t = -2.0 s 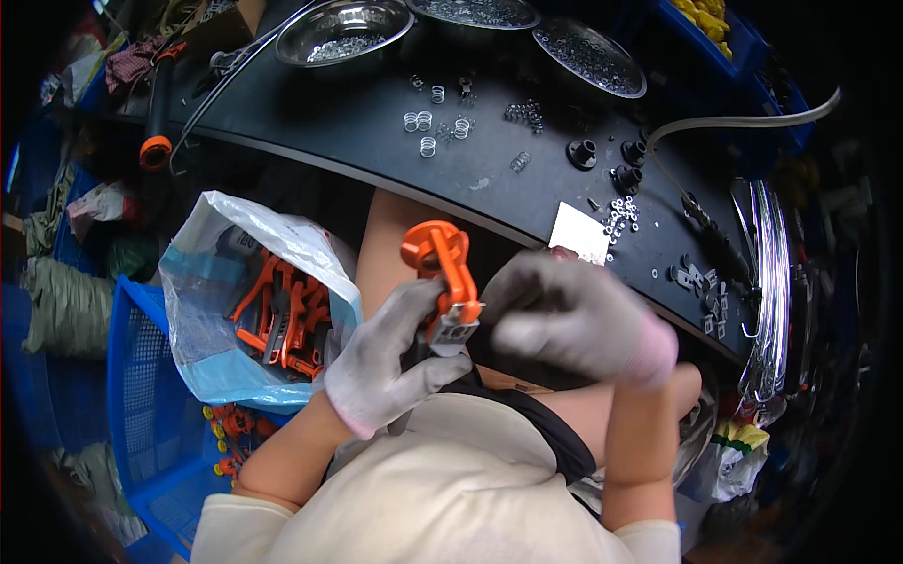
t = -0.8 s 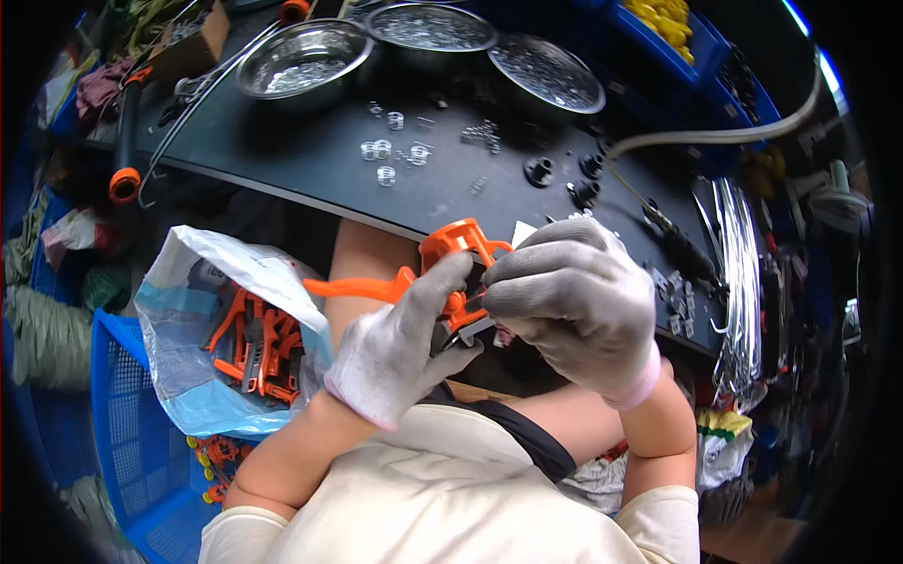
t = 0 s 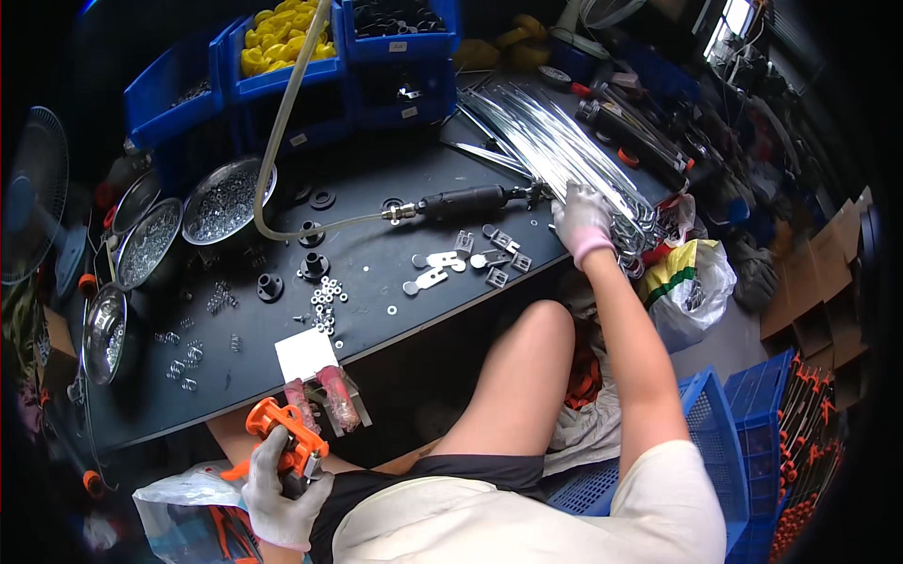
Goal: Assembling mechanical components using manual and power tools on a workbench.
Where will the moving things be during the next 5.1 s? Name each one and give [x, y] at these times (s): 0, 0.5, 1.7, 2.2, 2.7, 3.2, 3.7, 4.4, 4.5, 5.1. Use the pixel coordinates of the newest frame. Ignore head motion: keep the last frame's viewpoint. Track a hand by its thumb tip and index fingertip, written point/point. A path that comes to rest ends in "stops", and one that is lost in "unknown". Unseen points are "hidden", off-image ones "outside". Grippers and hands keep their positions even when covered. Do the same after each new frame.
orange caulking gun body: [286, 440] [263, 421] [224, 382] [271, 406] [141, 325] [305, 423] [338, 461] [349, 443] stops
hooked steel rod: hidden [560, 217] [403, 424] [355, 432] [314, 456] hidden hidden hidden hidden hidden
orange ring cap: hidden hidden hidden hidden hidden hidden hidden [589, 343] [596, 335] [348, 201]
black plastic ring: [322, 199] [322, 199] [322, 199] [322, 199] [322, 199] [322, 199] [322, 199] [322, 199] [322, 199] [357, 200]
left hand: [315, 480]/[279, 431] [301, 452]/[251, 407] [273, 415]/[216, 368] [316, 444]/[269, 397] unknown
right hand: [552, 201]/[570, 185] [578, 243]/[567, 230] [455, 457]/[424, 427] [352, 438]/[338, 423] [257, 381]/[241, 394] [403, 355]/[391, 335] [571, 368]/[574, 364] [585, 346]/[590, 332] [597, 331]/[606, 320] [335, 199]/[332, 179]

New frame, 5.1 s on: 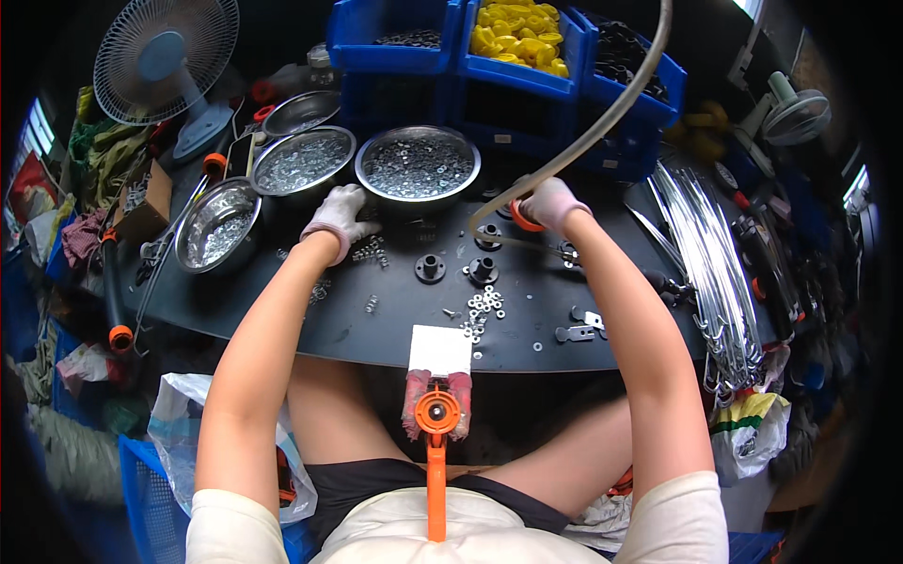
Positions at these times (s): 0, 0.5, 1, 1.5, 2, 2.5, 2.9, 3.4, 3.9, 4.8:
orange ring cap: [525, 216] [611, 281] [526, 442] [522, 445] [503, 442] [440, 407] [443, 405] [453, 403] [447, 404] [455, 401]
black plastic ring: [550, 233] [596, 256] [508, 405] [498, 403] [446, 401] [441, 406] [442, 408] [450, 404] hidden hidden
black flanged nut: [488, 237] [488, 237] [488, 237] [488, 237] [488, 237] [488, 237] [488, 237] [501, 223] [424, 406] [440, 403]
left hand: [372, 226]/[358, 206] [361, 198]/[357, 188] [343, 189]/[340, 186] [436, 409]/[438, 394] [443, 428]/[437, 377] [447, 442]/[431, 360] [458, 425]/[439, 373] [466, 437]/[449, 369] stops
right hand: [516, 208]/[517, 186] [599, 257]/[592, 238] [505, 411]/[494, 406] [496, 417]/[507, 406] [481, 413]/[477, 388] [446, 379]/[452, 369] [536, 198]/[535, 193] [510, 208]/[519, 190] [457, 414]/[443, 405] [496, 435]/[457, 404]

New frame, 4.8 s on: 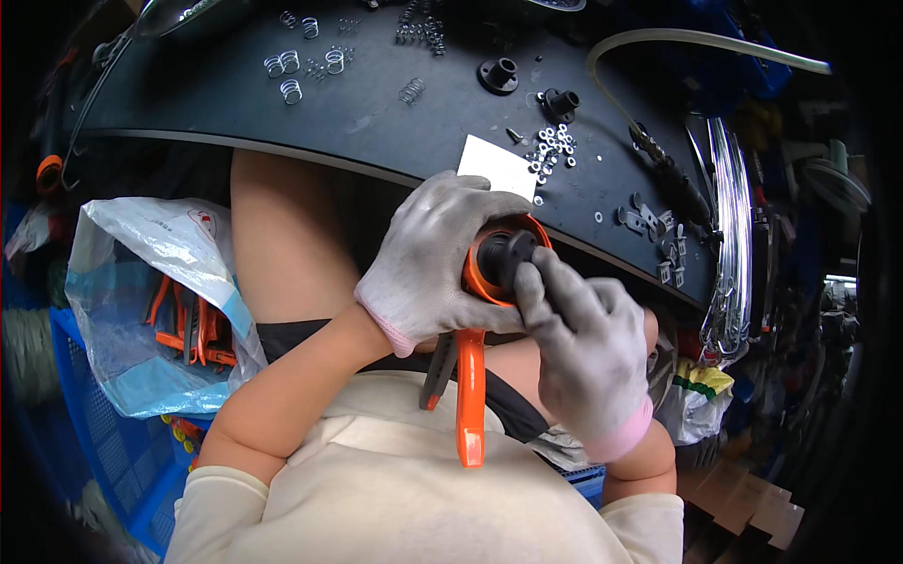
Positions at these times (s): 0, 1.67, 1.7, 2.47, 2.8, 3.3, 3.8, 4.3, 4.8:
black pneumatic driver: [677, 186] [725, 281] [713, 277] [724, 288] [733, 267] [715, 180] [740, 195] [735, 183] [722, 173]
left hand: [511, 309]/[518, 208] [504, 286]/[503, 198] [506, 287]/[505, 198] [513, 303]/[511, 204] [516, 297]/[515, 210] [517, 291]/[518, 207] [533, 291]/[513, 211] stops
right hand: [551, 321]/[526, 265] [810, 295]/[799, 215] [803, 280]/[782, 211] [798, 286]/[767, 224] [711, 227]/[789, 188] [693, 157]/[686, 82] [659, 179]/[657, 74] [707, 181]/[721, 74] [720, 134]/[666, 57]

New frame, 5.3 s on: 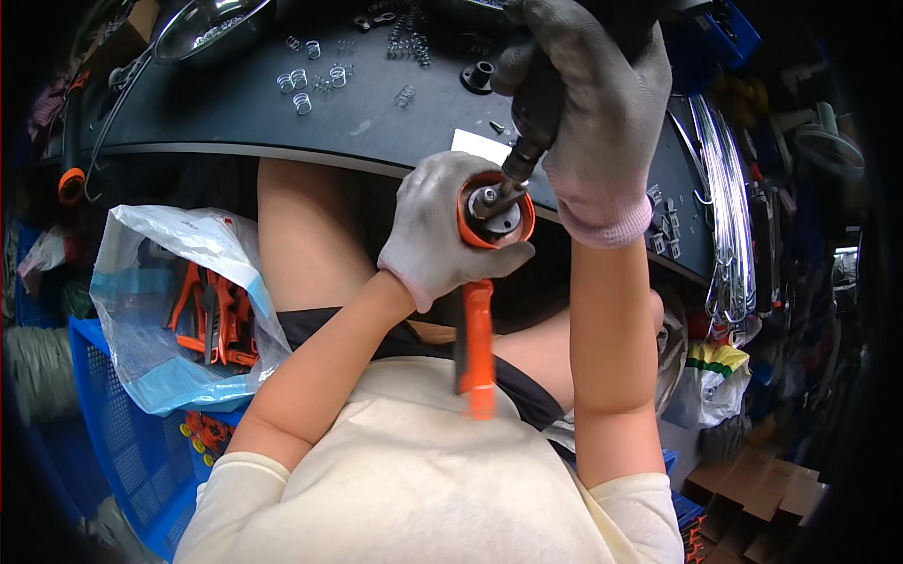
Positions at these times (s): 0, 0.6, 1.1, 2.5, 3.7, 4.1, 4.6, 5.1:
orange ring cap: [495, 211] [492, 215] [495, 215] [491, 220] [479, 225] [496, 216] stops
black flanged nut: [494, 214] [491, 215] [490, 221] [488, 223] [476, 226] [494, 218] stops
black pneumatic driver: [564, 70] [617, 74] [634, 89] [691, 80] [656, 139] stops
left hand: [511, 254]/[490, 179] [509, 260]/[490, 183] [501, 257]/[489, 182] [500, 262]/[479, 188] [426, 290]/[414, 286] [382, 95]/[385, 86] [277, 97]/[286, 85] [215, 31]/[213, 23]
right hand: outside [641, 44]/[586, 20] [621, 66]/[588, 42] [666, 101]/[683, 78] [434, 305]/[430, 302] [625, 195]/[602, 205] outside outside

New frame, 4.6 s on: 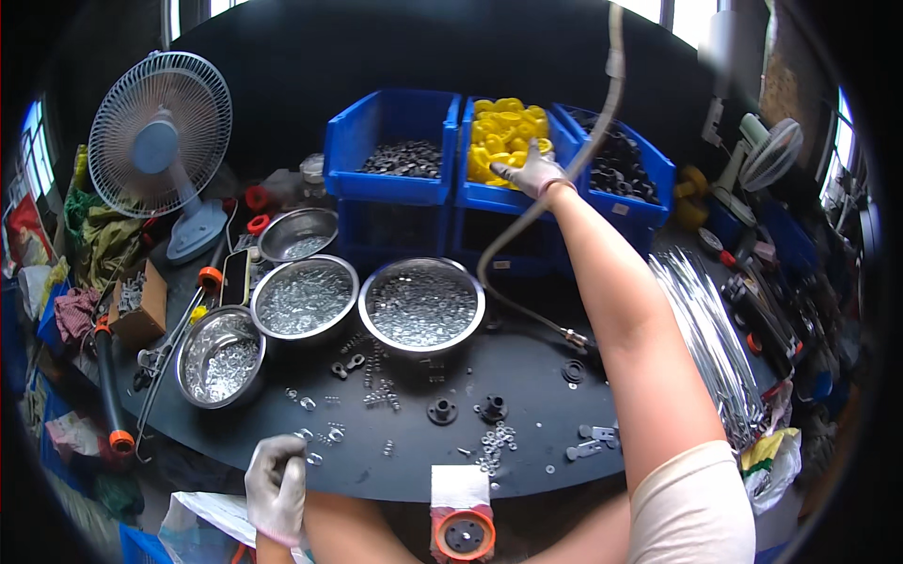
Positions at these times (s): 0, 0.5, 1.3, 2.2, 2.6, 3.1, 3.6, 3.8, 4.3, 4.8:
yellow plastic piston disc: hidden hidden hidden hidden [595, 337] [591, 478] [535, 509] [527, 505] [523, 507] [512, 507]
handful of yellow piston discs: hidden hidden [504, 143] [516, 362] [527, 374] stops
left hand: [291, 460]/[294, 448] [221, 371]/[217, 357] [251, 371]/[253, 355] [240, 359]/[238, 349] [230, 348]/[230, 339] [209, 337]/[205, 335] [434, 500]/[429, 495] [408, 464]/[404, 459] [441, 501]/[439, 490] [454, 538]/[458, 526]
right hand: [491, 166]/[526, 140] [479, 163]/[483, 122] [485, 157]/[501, 137] [509, 386]/[513, 347] [582, 355]/[590, 309] [586, 484]/[598, 447] [527, 524]/[538, 483] [522, 519]/[532, 482] [522, 516]/[527, 486] [524, 516]/[520, 474]

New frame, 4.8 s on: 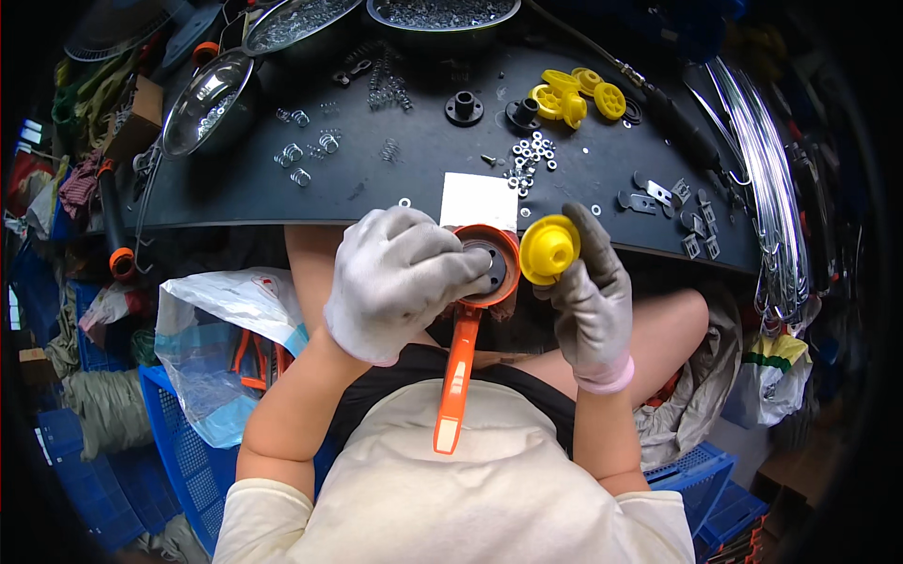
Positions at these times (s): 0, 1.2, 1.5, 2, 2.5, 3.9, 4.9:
orange caulking gun body: [468, 319] [468, 319] [468, 319] [462, 340] [457, 343] [812, 470] [757, 192]
hooked steel rod: hidden hidden hidden hidden hidden [617, 415] [559, 316]
orange ring cap: [481, 265] [481, 265] [481, 265] [492, 276] [474, 277] hidden [789, 172]
yellow plastic piston disc: [549, 250] [498, 255] [480, 264] [497, 282] [477, 272] hidden [801, 163]
left hand: [467, 284]/[474, 261] [457, 262]/[451, 220] [482, 276]/[478, 210] [490, 309]/[509, 248] [506, 313]/[484, 196] [503, 382]/[512, 361] [356, 442]/[357, 414]
right hand: [565, 263]/[562, 208] [532, 237]/[526, 203] [535, 238]/[532, 213] [558, 171]/[566, 165] [511, 297]/[500, 269] [772, 498]/[801, 441] [687, 232]/[742, 204]

